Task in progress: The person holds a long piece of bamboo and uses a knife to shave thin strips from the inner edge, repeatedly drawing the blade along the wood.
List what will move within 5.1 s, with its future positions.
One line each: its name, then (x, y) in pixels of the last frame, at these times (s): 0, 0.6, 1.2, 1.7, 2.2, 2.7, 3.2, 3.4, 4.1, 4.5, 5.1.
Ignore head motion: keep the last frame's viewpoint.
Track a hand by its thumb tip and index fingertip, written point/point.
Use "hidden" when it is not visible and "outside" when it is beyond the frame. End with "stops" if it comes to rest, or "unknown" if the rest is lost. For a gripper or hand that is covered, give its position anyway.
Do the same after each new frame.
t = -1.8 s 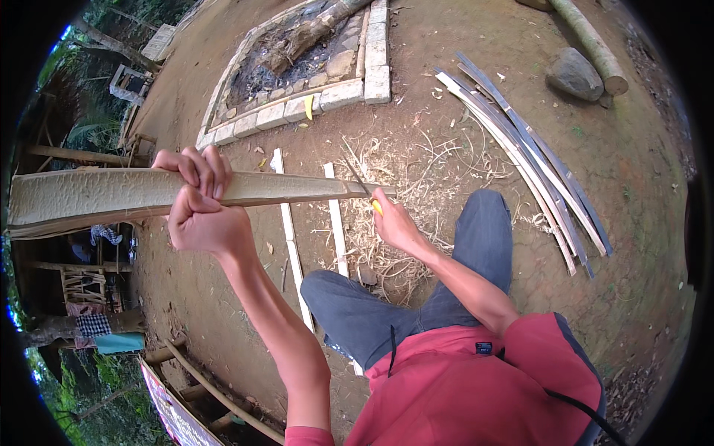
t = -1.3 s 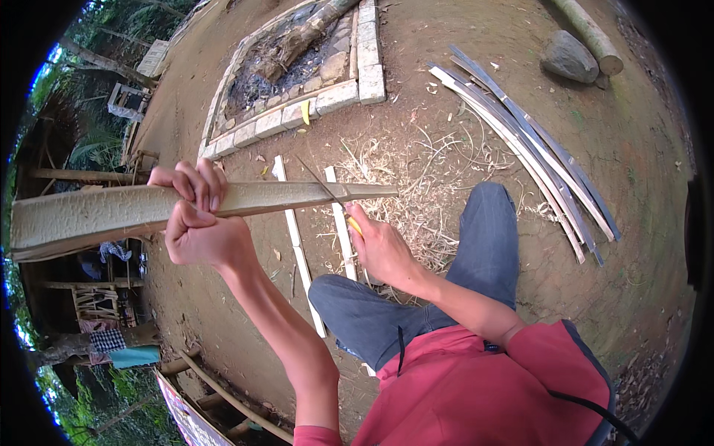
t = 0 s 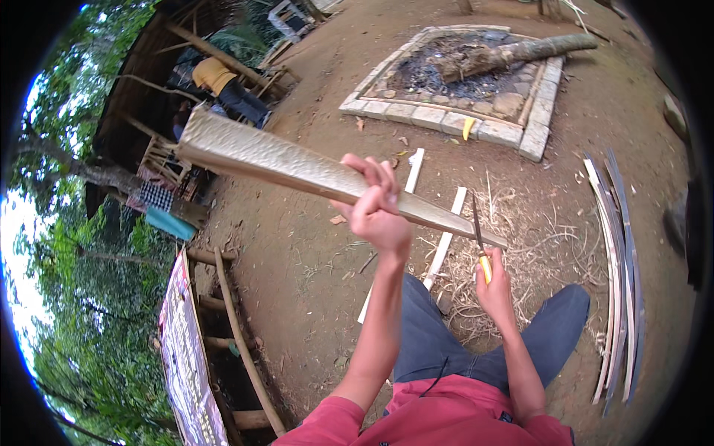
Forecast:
long pale bamboo slat: (340, 182) (326, 215) (382, 208) (386, 218) (395, 212) (393, 223) (361, 221) (361, 220) (367, 223) (370, 231) (380, 228)
knife with yellow handle: (481, 243) (477, 254) (459, 236) (477, 253) (501, 220) (498, 228) (494, 236) (456, 246) (441, 249) (427, 243) (446, 245)
left hand: (379, 197)/(363, 189) (355, 225)/(339, 214) (342, 196)/(335, 188) (324, 197)/(323, 200) (328, 188)/(324, 190) (337, 205)/(331, 202) (336, 213)/(323, 208) (336, 211)/(323, 206) (329, 213)/(319, 210) (318, 228)/(311, 224) (328, 225)/(320, 218)
right hand: (481, 266)/(486, 252) (479, 275)/(480, 258) (468, 267)/(469, 247) (481, 271)/(480, 256) (516, 247)/(512, 231) (517, 253)/(520, 242) (495, 260)/(497, 238) (465, 272)/(467, 243) (455, 280)/(450, 246) (440, 279)/(432, 244) (460, 279)/(457, 247)

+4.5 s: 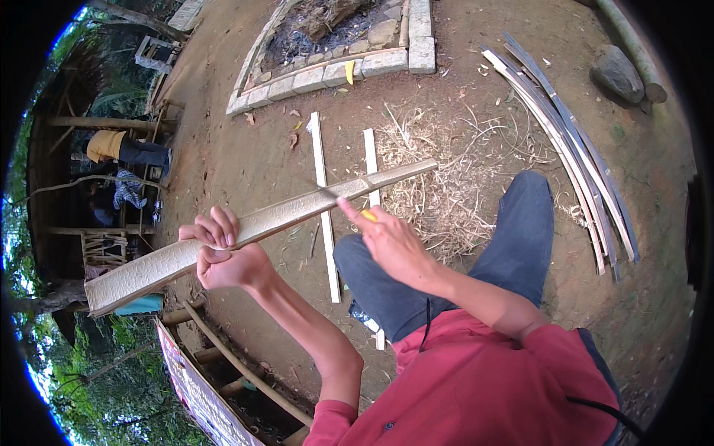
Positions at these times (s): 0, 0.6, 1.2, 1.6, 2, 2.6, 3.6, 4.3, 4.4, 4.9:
long pale bamboo slat: (266, 221) (272, 214) (275, 209) (269, 223) (251, 235) (251, 238) (266, 233) (274, 239) (275, 240) (284, 244)
knife with yellow handle: (341, 201) (364, 193) (404, 182) (400, 181) (391, 184) (383, 188) (382, 189) (386, 195) (369, 203) (395, 194)
left hand: (213, 245)/(206, 245) (218, 238)/(208, 235) (214, 235)/(204, 234) (228, 247)/(213, 244) (238, 246)/(222, 245) (239, 251)/(220, 250) (225, 260)/(215, 258) (239, 269)/(223, 265) (244, 270)/(226, 264) (242, 280)/(224, 275)
right hand: (373, 229)/(347, 199) (395, 219)/(376, 189) (417, 206)/(403, 184) (414, 199)/(397, 175) (408, 202)/(394, 175) (398, 203)/(381, 179) (402, 216)/(382, 189) (401, 219)/(386, 191) (397, 224)/(381, 196) (413, 215)/(396, 191)

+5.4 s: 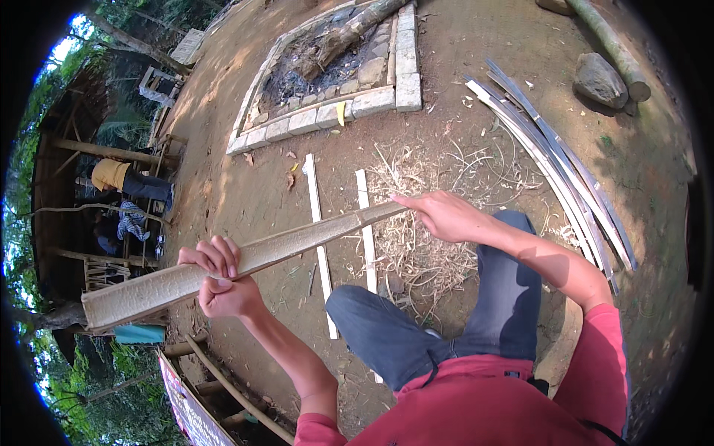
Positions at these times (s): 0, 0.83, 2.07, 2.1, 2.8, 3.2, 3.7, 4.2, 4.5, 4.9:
long pale bamboo slat: (261, 253) (290, 163) (299, 203) (295, 207) (290, 222) (285, 247) (295, 245) (300, 251) (302, 241) (306, 246)
knife with yellow handle: (387, 219) (401, 194) (413, 205) (410, 206) (406, 210) (395, 214) (406, 213) (401, 209) (443, 204) (397, 215)
left hand: (219, 280)/(204, 269) (207, 130)/(199, 132) (168, 197)/(170, 205) (164, 202)/(167, 209) (178, 226)/(176, 241) (201, 254)/(198, 272) (205, 254)/(203, 268) (205, 265)/(202, 280) (209, 257)/(205, 272) (229, 298)/(207, 281)
right hand: (427, 211)/(398, 195) (424, 216)/(403, 194) (426, 226)/(408, 203) (427, 226)/(409, 203) (423, 224)/(407, 205) (411, 232)/(395, 211) (418, 226)/(405, 209) (411, 221)/(399, 202) (444, 213)/(437, 200) (412, 230)/(403, 206)

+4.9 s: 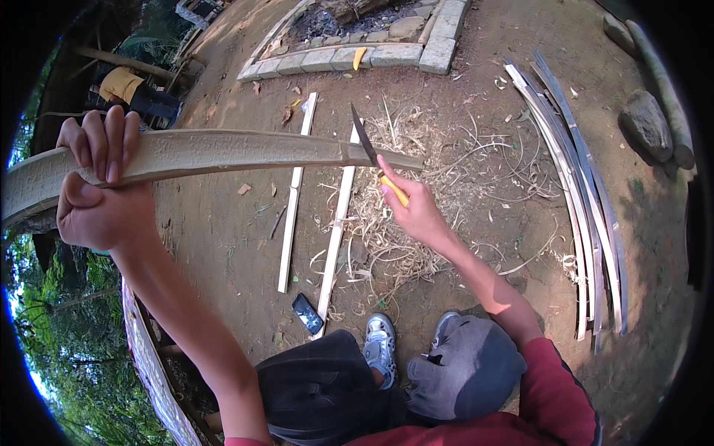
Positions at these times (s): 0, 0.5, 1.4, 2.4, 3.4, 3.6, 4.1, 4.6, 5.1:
long pale bamboo slat: (206, 151) (182, 147) (129, 155) (314, 43) (271, 196) (228, 225) (195, 213) (202, 218) (172, 250)
knife with yellow handle: (376, 165) (364, 153) (434, 106) (362, 7) (409, 139) (406, 179) (386, 178) (325, 175) (293, 193)
left hand: (87, 189)/(80, 166) (98, 189)/(87, 150) (57, 167)/(69, 125) (137, 191)/(171, 182) (206, 234)/(218, 236) (190, 229)/(198, 235) (152, 217)/(158, 222) (151, 228)/(159, 233) (160, 247)/(168, 252)
right hand: (389, 189)/(386, 157) (380, 178)/(372, 139) (430, 149)/(433, 140) (320, 69)/(353, 41) (343, 137)/(352, 144) (366, 182)/(374, 187) (393, 195)/(402, 185) (346, 205)/(328, 167) (330, 227)/(299, 192)

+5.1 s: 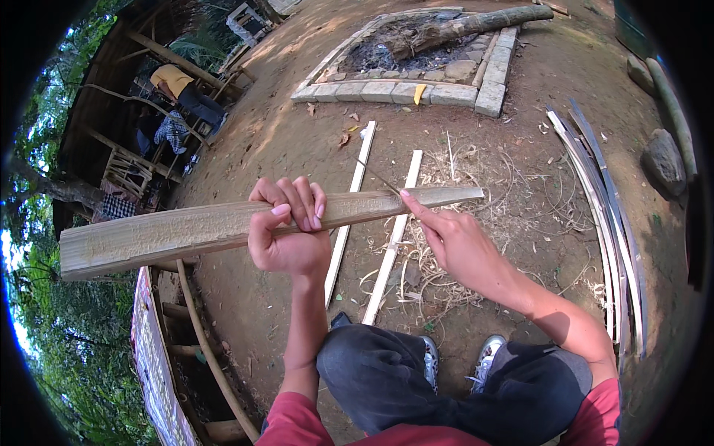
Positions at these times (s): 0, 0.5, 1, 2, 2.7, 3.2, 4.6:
long pale bamboo slat: (290, 215) (288, 225) (321, 219) (342, 215) (346, 219) stops
knife with yellow handle: (399, 194) (396, 204) (379, 215) (403, 212) (413, 207) (392, 215) (425, 206)
left hand: (278, 207)/(280, 218) (275, 217)/(278, 228) (280, 218)/(279, 233) (287, 228)/(281, 228) (283, 230)/(282, 232) (285, 231)/(280, 234) (293, 232)/(289, 232)
right hand: (428, 230)/(407, 194) (424, 239)/(403, 202) (429, 243)/(402, 204) (435, 244)/(423, 205) (433, 246)/(421, 208) (421, 250)/(409, 212) (438, 238)/(425, 203)

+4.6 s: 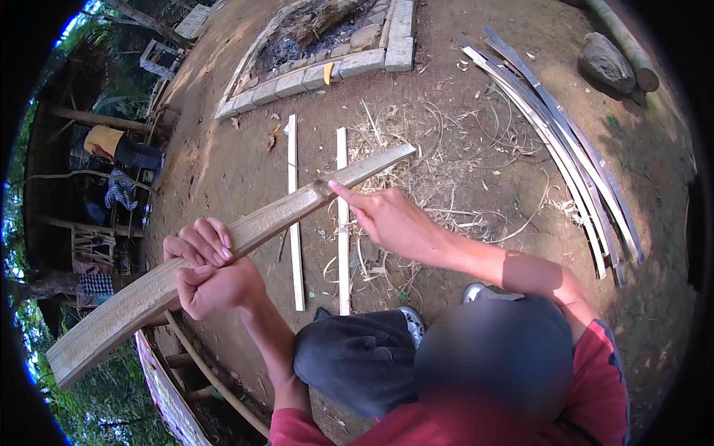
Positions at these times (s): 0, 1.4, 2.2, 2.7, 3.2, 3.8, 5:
long pale bamboo slat: (241, 236) (194, 119) (193, 148) (164, 152) (159, 157) (150, 165) (159, 163)
knife with yellow handle: (332, 186) (301, 81) (324, 150) (357, 165) (312, 165) (330, 170) (311, 177)
left hand: (194, 262)/(194, 263) (157, 92)/(155, 102) (145, 117)/(158, 139) (147, 139)/(147, 146) (152, 143)/(155, 158) (151, 151)/(158, 167) (159, 149)/(169, 168)
right hand: (357, 213)/(331, 184) (345, 110)/(320, 76) (353, 173)/(335, 144) (365, 184)/(351, 156) (340, 198)/(325, 163) (349, 196)/(334, 164) (330, 201)/(309, 165)

